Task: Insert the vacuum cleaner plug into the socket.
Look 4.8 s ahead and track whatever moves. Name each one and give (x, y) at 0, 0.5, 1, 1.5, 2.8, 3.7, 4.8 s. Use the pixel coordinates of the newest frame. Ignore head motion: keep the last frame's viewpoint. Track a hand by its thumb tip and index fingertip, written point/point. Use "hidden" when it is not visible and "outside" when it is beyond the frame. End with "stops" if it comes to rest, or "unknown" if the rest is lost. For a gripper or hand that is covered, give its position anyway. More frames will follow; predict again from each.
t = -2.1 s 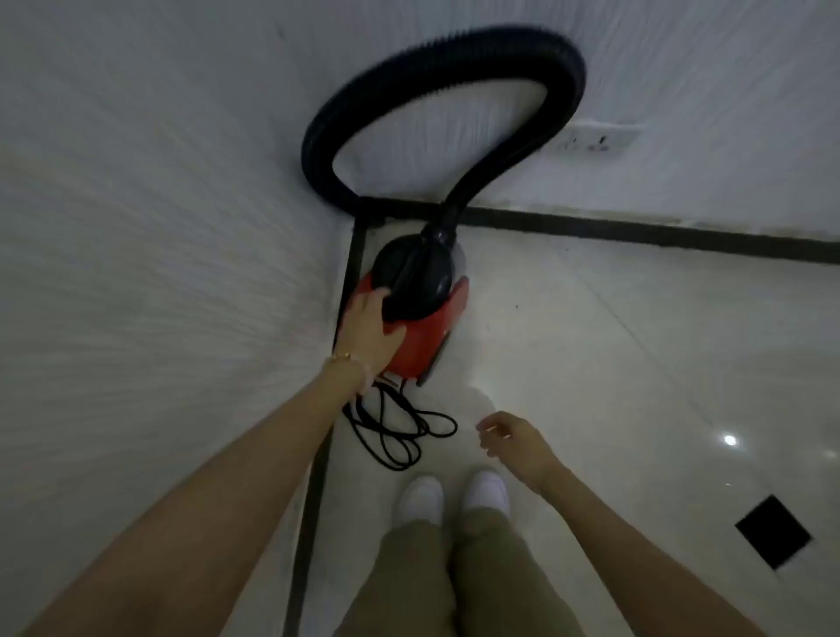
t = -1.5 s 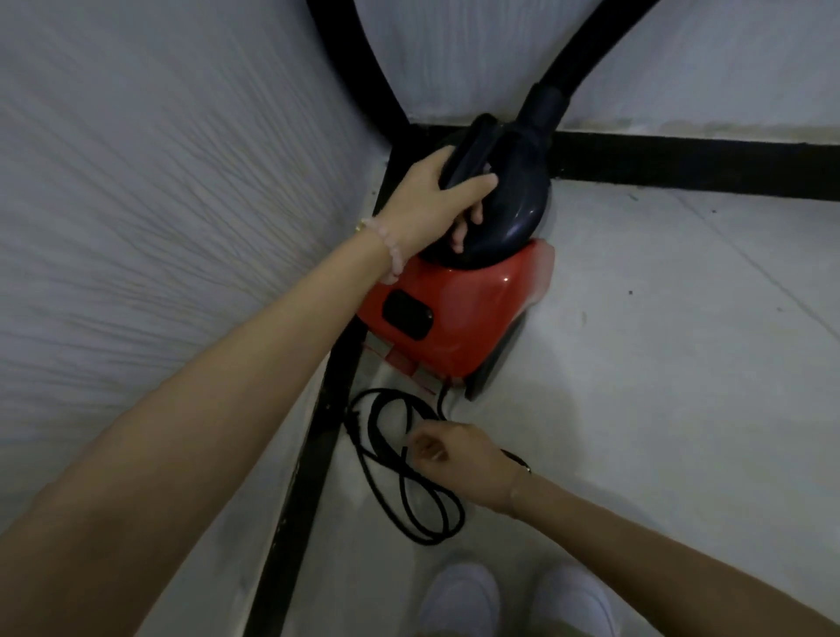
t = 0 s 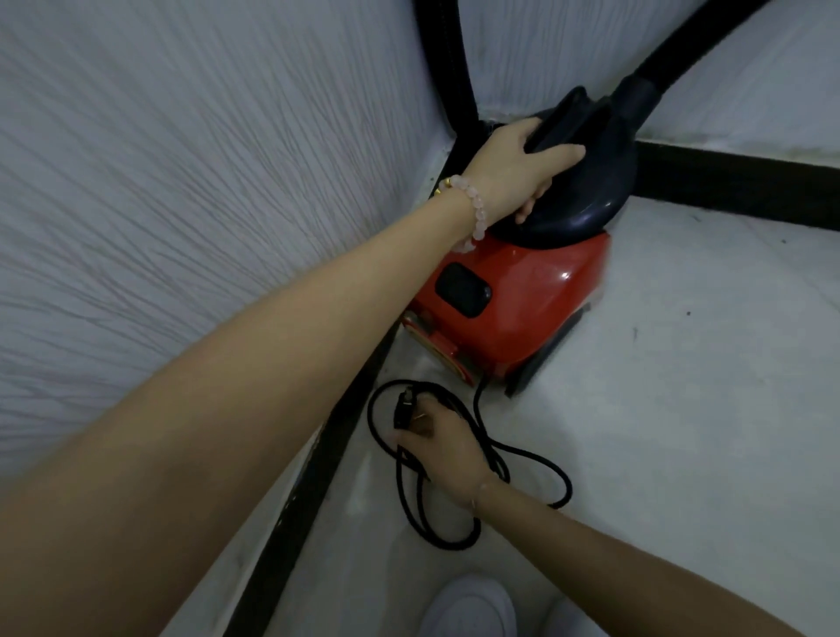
red and black vacuum cleaner: (528, 252) (517, 252) (519, 265) (528, 258) (526, 257) (527, 259) (523, 273)
black power plug with cord: (406, 411) (730, 298) outside outside outside outside hidden
black ribbed vacuum hose: (702, 33) (702, 33) (702, 33) (702, 33) (702, 33) (702, 33) outside
left hand: (577, 148)/(566, 152) (570, 143)/(559, 105) (605, 119)/(590, 103) (603, 117)/(597, 102) (604, 118)/(601, 91) (604, 121)/(604, 94) (607, 128)/(585, 148)
right hand: (391, 431)/(397, 427) (715, 313)/(690, 304) outside outside outside outside outside

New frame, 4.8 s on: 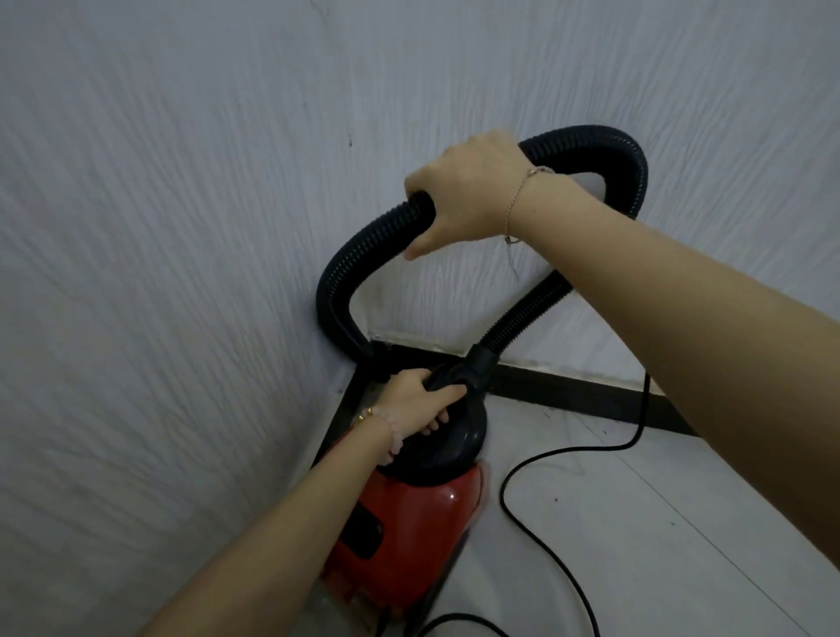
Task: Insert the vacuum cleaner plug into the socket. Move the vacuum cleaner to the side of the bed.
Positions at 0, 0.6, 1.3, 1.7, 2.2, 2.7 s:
red and black vacuum cleaner: (417, 493) (411, 514) hidden hidden hidden hidden
black ribbed vacuum hose: (558, 148) outside hidden hidden hidden hidden
left hand: (465, 383)/(453, 395) (512, 459)/(492, 489) unknown
right hand: (398, 244)/(425, 199) (703, 102)/(793, 100) unknown

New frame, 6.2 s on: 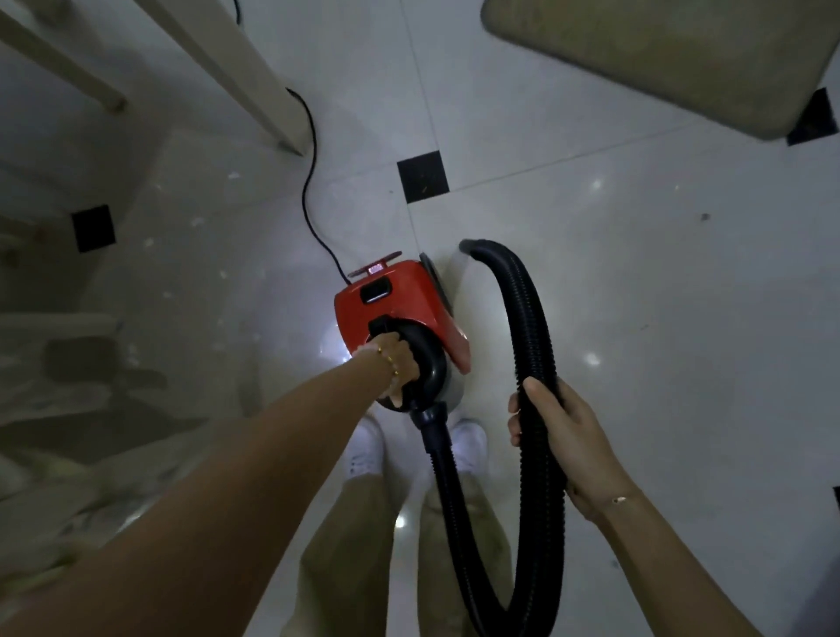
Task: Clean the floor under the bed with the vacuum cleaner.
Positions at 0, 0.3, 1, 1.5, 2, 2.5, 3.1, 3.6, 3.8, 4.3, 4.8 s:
black ribbed vacuum hose: (541, 486) (499, 468) (463, 409) (457, 395) (431, 399) (333, 421) (303, 454) (285, 444) (283, 432) (253, 405) (247, 403)
right hand: (519, 380)/(510, 398) (484, 378)/(474, 391) (448, 355)/(440, 375) (443, 353)/(435, 373) (410, 359)/(409, 379) (298, 448)/(298, 420) (273, 491)/(284, 477) (244, 461)/(263, 457) (243, 448)/(258, 445) (200, 416)/(227, 415) (200, 409)/(214, 423)

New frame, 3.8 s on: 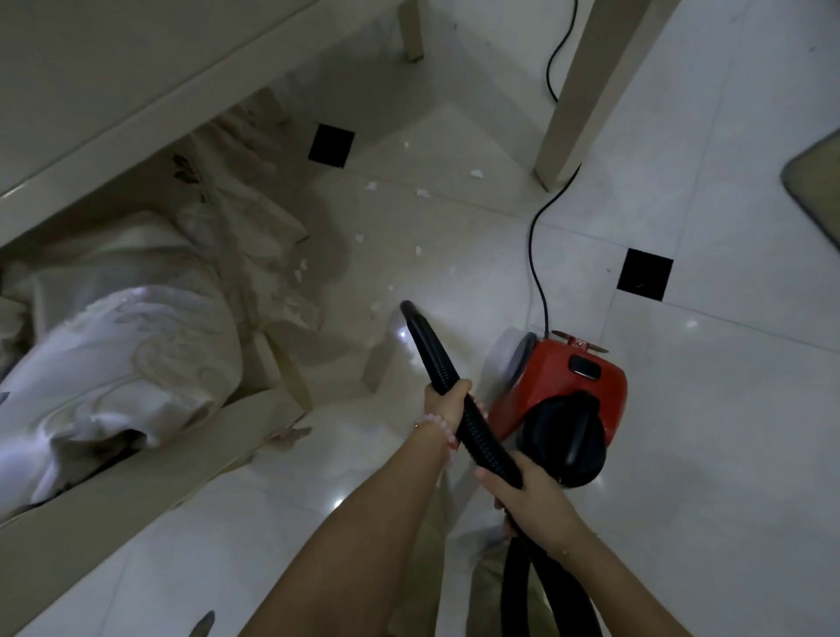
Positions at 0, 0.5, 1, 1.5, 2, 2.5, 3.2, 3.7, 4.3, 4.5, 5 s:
black ribbed vacuum hose: (501, 470) (478, 425) (479, 423) (484, 448) (514, 439) (534, 464) (535, 396) (531, 356) (532, 360) (533, 362) (514, 369)
left hand: (476, 383)/(467, 389) (452, 351)/(448, 356) (475, 340)/(468, 348) (481, 369)/(475, 372) (517, 358)/(491, 348) (536, 387)/(510, 385) (536, 293)/(524, 291) (521, 258)/(510, 256) (509, 263)/(492, 262) (509, 273)/(496, 270) (474, 277)/(467, 277)
right hand: (476, 470)/(483, 472) (450, 416)/(460, 424) (451, 409)/(458, 430) (460, 445)/(466, 467) (492, 401)/(490, 427) (513, 440)/(506, 463) (510, 334)/(512, 356) (501, 292)/(510, 310) (496, 297)/(504, 318) (496, 308)/(514, 329) (470, 311)/(478, 330)

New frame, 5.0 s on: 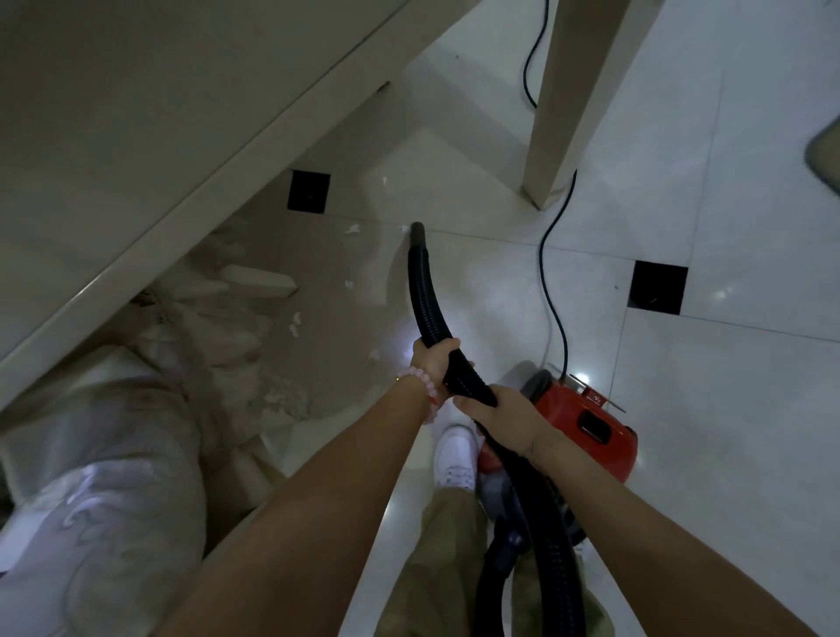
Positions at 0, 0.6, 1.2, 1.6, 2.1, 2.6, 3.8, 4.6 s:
black ribbed vacuum hose: (512, 453) (487, 444) (470, 425) (470, 428) (473, 441) (467, 472) (465, 491) (448, 505)
left hand: (460, 347)/(453, 344) (439, 333)/(433, 333) (426, 301)/(408, 294) (402, 308)/(394, 310) (414, 316)/(408, 318) (400, 351)/(395, 354) (414, 387)/(404, 386) (392, 405)/(381, 402)
right hand: (456, 395)/(467, 412) (441, 404)/(446, 397) (428, 365)/(427, 358) (421, 366)/(419, 360) (426, 376)/(423, 374) (416, 417)/(412, 415) (418, 459)/(416, 447) (399, 484)/(402, 473)

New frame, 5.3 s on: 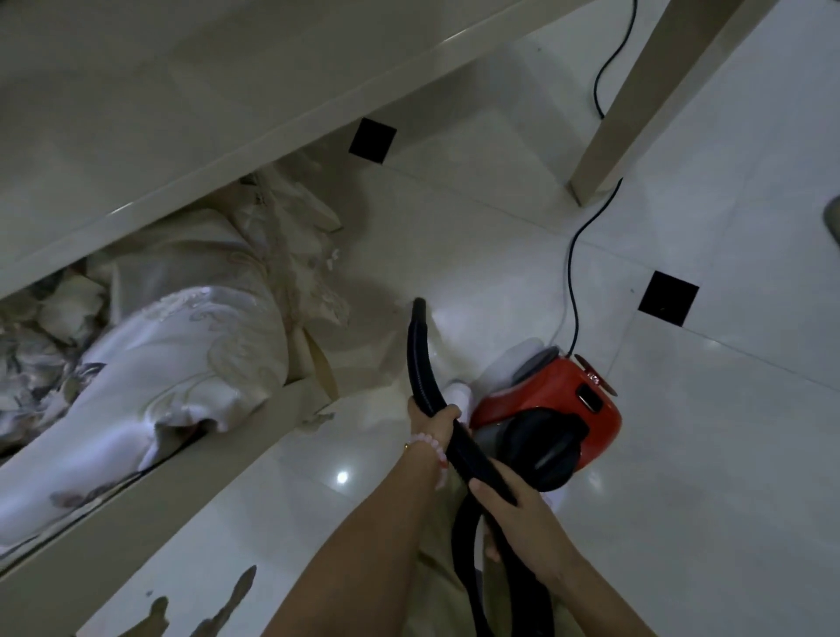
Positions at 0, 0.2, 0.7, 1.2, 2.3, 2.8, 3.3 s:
black ribbed vacuum hose: (492, 486) (488, 498) (476, 457) (469, 441) (483, 420) (504, 446) (493, 456)
left hand: (462, 405)/(432, 399) (456, 421)/(432, 414) (444, 383)/(428, 371) (433, 373)/(416, 363) (421, 346)/(399, 347) (432, 373)/(424, 383) (426, 358)/(418, 376)
right hand: (470, 479)/(466, 452) (465, 490)/(459, 465) (452, 446)/(447, 425) (446, 430)/(444, 410) (442, 379)/(439, 386) (464, 391)/(459, 400) (453, 391)/(452, 399)

